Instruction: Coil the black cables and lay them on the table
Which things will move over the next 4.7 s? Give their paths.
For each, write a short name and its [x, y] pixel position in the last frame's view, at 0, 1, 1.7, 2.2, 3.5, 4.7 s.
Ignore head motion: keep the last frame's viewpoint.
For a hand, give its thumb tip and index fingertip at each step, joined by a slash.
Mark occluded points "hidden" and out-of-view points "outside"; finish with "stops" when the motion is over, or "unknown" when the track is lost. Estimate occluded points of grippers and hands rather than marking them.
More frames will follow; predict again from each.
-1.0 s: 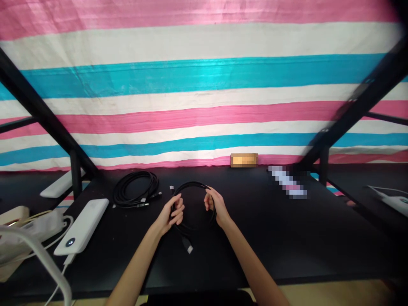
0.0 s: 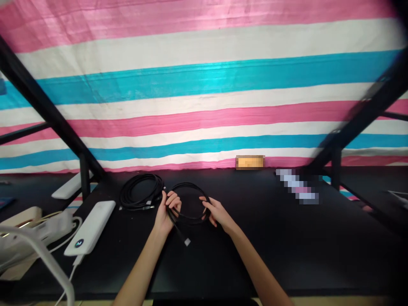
coiled black cable: [189, 203] [197, 206] [204, 226] [206, 234] [199, 212] [186, 200]
left hand: [166, 191]/[167, 197] [178, 192]/[180, 208] [188, 207]/[185, 227] [193, 210]/[188, 229] [184, 196]/[186, 202] [170, 192]/[164, 210]

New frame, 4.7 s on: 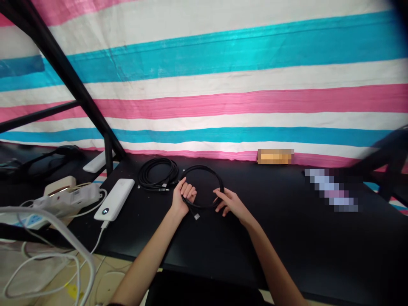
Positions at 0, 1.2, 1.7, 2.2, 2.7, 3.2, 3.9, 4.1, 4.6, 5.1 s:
coiled black cable: [202, 187] [214, 181] [204, 173] [211, 173] [220, 175] [213, 189] [211, 196] [209, 199] [205, 216] [206, 215]
left hand: [187, 177]/[179, 194] [202, 184]/[200, 186] [209, 189]/[203, 190] [214, 194]/[212, 194] [218, 198]/[226, 203] [184, 176]/[187, 174] [197, 180]/[196, 177] [197, 181]/[195, 176] [202, 190]/[201, 186] [200, 189]/[199, 191]
right hand: [215, 191]/[214, 191] [232, 181]/[229, 177] [217, 187]/[217, 184] [221, 186]/[224, 181] [234, 183]/[236, 180] [232, 188]/[229, 183] [228, 188]/[228, 179] [226, 190]/[221, 183] [219, 197]/[213, 190] [217, 195]/[215, 188]

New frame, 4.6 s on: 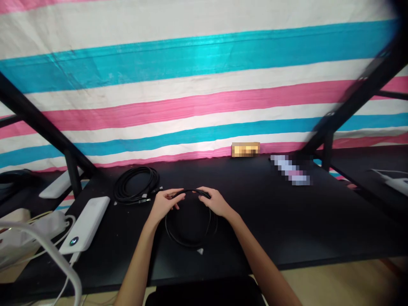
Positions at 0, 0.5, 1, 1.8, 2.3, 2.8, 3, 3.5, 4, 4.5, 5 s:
coiled black cable: [189, 218] [190, 217] [196, 212] [196, 184] [193, 178] [196, 178] [201, 174] [201, 175] [200, 171] stops
left hand: [183, 194]/[183, 189] [181, 193]/[181, 194] [183, 189]/[182, 190] [198, 198]/[202, 193] [190, 191]/[186, 188] [186, 188]/[181, 185] [186, 190]/[179, 182] [183, 192]/[183, 189] [179, 191]/[181, 189] [152, 188]/[146, 183] [142, 187]/[142, 185]
right hand: [200, 197]/[194, 191] [199, 195]/[197, 188] [202, 191]/[203, 199] [211, 176]/[211, 188] [204, 182]/[202, 188] [205, 182]/[201, 183] [207, 183]/[204, 181] [209, 184]/[205, 182] [205, 182]/[201, 180] [200, 189]/[199, 198] [201, 189]/[198, 196]

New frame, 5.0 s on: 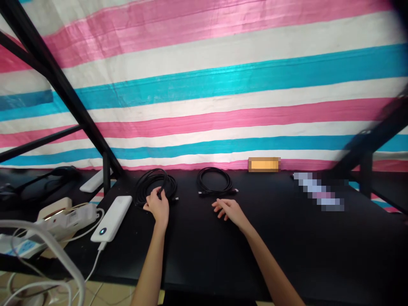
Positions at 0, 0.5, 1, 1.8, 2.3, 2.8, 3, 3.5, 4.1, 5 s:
coiled black cable: [156, 186] [157, 187] [149, 183] [139, 184] [158, 193] [130, 173] [119, 165] [215, 224] [204, 232] [204, 219]
left hand: [162, 190]/[161, 188] [162, 190]/[164, 192] [160, 188]/[158, 189] [144, 192]/[146, 187] [177, 194]/[173, 192] [136, 176]/[140, 175] [128, 170]/[132, 170] [235, 250]/[235, 243] [184, 218]/[182, 209] [183, 223]/[176, 211]
right hand: [216, 200]/[213, 206] [217, 199]/[213, 206] [216, 200]/[212, 207] [217, 200]/[213, 207] [215, 200]/[212, 207] [216, 200]/[212, 207] [215, 200]/[212, 207] [232, 189]/[211, 202] [216, 202]/[207, 198] [229, 190]/[219, 186]

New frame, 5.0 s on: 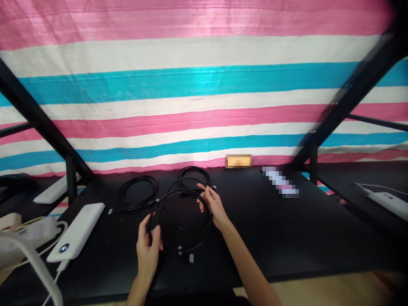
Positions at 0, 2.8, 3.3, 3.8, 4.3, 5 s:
coiled black cable: [182, 218] [196, 271] [206, 270] [198, 246] [210, 238] [201, 242]
left hand: [159, 225]/[153, 214] [161, 260]/[155, 264] [172, 244]/[173, 249] [168, 237]/[168, 258] [192, 237]/[189, 229] [180, 240]/[181, 258]
right hand: [205, 187]/[197, 184] [228, 255]/[204, 232] [218, 281]/[213, 286] [230, 228]/[218, 231] [248, 256]/[251, 245] [217, 226]/[226, 201]

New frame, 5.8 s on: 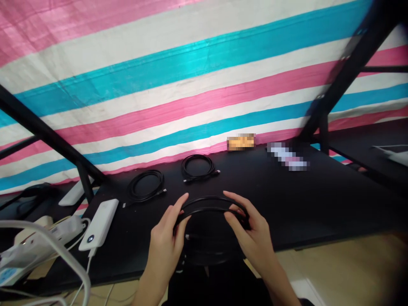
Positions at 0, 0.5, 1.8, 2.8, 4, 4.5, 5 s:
coiled black cable: [210, 229] [215, 240] [191, 286] [177, 272] [181, 262] [166, 251] [171, 237]
left hand: [186, 217]/[187, 197] [195, 221]/[203, 216] [152, 273]/[163, 273] [169, 253]/[175, 258] [158, 248]/[160, 264] [124, 252]/[133, 283] [151, 252]/[171, 263]
right hand: [225, 212]/[223, 194] [220, 231]/[220, 233] [211, 251]/[214, 220] [175, 249]/[175, 253] [197, 231]/[183, 221] [196, 232]/[198, 223] [190, 238]/[185, 251]

